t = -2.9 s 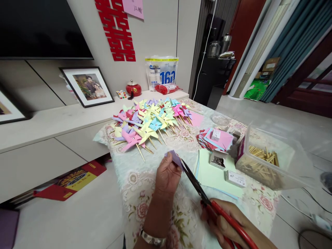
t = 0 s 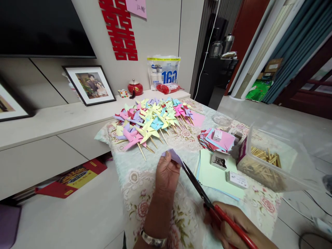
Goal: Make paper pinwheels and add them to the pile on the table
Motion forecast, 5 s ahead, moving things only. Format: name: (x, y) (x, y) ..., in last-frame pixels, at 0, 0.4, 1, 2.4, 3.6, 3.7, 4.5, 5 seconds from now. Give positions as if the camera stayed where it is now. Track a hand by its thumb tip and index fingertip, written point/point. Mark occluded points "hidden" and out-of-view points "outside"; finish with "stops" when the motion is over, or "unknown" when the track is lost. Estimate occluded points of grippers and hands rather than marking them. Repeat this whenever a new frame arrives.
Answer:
red-handled scissors: hidden hidden (207, 197) (148, 181) stops
lavender paper square: (174, 156) (176, 157) (175, 156) (190, 166) (189, 155) (189, 155) (181, 155) (186, 155)
left hand: (171, 150)/(169, 153) (175, 153)/(172, 154) (172, 150)/(171, 152) (184, 157)/(186, 161) (191, 157)/(185, 147) (190, 156)/(184, 147) (180, 155)/(172, 152) (187, 155)/(183, 154)

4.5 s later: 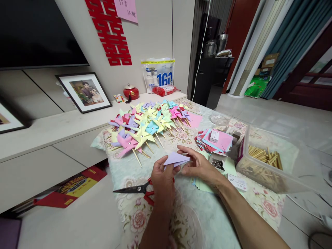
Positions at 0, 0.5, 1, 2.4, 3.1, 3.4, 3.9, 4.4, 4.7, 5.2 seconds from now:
lavender paper square: (176, 160) (181, 160) (178, 162) (182, 163) (184, 164) (186, 162) (185, 159) (183, 164) (186, 158) (183, 157)
left hand: (175, 160)/(167, 157) (181, 160)/(178, 158) (176, 158)/(176, 161) (178, 158)/(178, 163) (180, 159)/(180, 165) (181, 159)/(180, 157) (184, 160)/(180, 157) (184, 162)/(183, 160) (185, 162)/(185, 158) (186, 162)/(182, 158)
right hand: (180, 171)/(178, 148) (184, 154)/(184, 159) (187, 156)/(182, 154) (185, 160)/(183, 151) (185, 160)/(183, 153) (184, 160)/(184, 154) (186, 160)/(184, 153) (184, 161)/(183, 154) (187, 153)/(188, 149) (186, 153)/(187, 149)

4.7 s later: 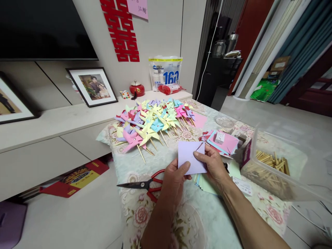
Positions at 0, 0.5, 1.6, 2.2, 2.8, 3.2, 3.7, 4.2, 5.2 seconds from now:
lavender paper square: (191, 157) (188, 156) (182, 156) (180, 156) (190, 149) (180, 151) (174, 153) (174, 154) (179, 154)
left hand: (191, 162)/(191, 157) (192, 161)/(187, 157) (188, 157)/(180, 148) (185, 157)/(179, 150) (192, 161)/(186, 154) (183, 155)/(182, 151) (175, 155)/(173, 152) (176, 155)/(175, 157) (181, 158)/(178, 153)
right hand: (194, 153)/(194, 148) (192, 152)/(193, 148) (189, 156)/(190, 150) (188, 158)/(188, 152) (199, 151)/(196, 152) (186, 164)/(180, 158) (188, 167)/(177, 157) (184, 167)/(179, 164) (185, 162)/(186, 166)

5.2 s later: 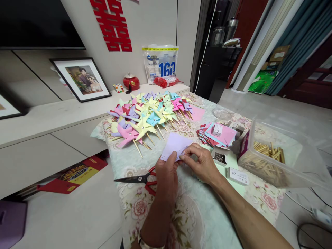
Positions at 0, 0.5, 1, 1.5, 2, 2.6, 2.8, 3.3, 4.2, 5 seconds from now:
lavender paper square: (175, 147) (176, 148) (177, 148) (177, 148) (178, 148) (188, 156) (188, 157) (187, 154) (185, 154) (178, 152)
left hand: (178, 151)/(175, 146) (180, 151)/(177, 147) (181, 151)/(178, 148) (184, 152)/(179, 151) (180, 151)/(176, 150) (188, 156)/(182, 153) (187, 157)/(182, 154) (190, 155)/(185, 150) (190, 156)/(185, 149) (179, 152)/(175, 152)
right hand: (182, 155)/(183, 159) (182, 155)/(184, 160) (183, 155)/(185, 159) (184, 155)/(186, 159) (184, 153)/(188, 157) (191, 151)/(190, 136) (190, 158)/(189, 137) (189, 154)/(189, 135) (188, 156)/(185, 138) (191, 155)/(189, 141)

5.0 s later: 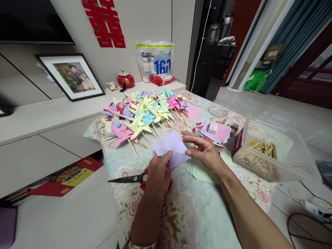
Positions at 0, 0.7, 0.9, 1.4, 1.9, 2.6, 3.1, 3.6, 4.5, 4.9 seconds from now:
lavender paper square: (173, 150) (173, 151) (173, 151) (175, 152) (175, 153) (176, 154) (177, 153) (181, 161) (186, 156) (190, 145)
left hand: (174, 150)/(170, 151) (178, 152)/(175, 148) (178, 153)/(175, 148) (180, 154)/(177, 148) (181, 154)/(178, 150) (183, 155)/(180, 152) (181, 155)/(179, 150) (180, 165)/(178, 161) (188, 158)/(184, 157) (191, 147)/(187, 145)
right hand: (186, 153)/(183, 140) (183, 159)/(181, 158) (183, 159)/(183, 161) (182, 157)/(184, 159) (183, 157)/(186, 160) (185, 158)/(185, 160) (186, 148)/(185, 144) (188, 154)/(180, 138) (188, 160)/(179, 141) (191, 148)/(190, 134)

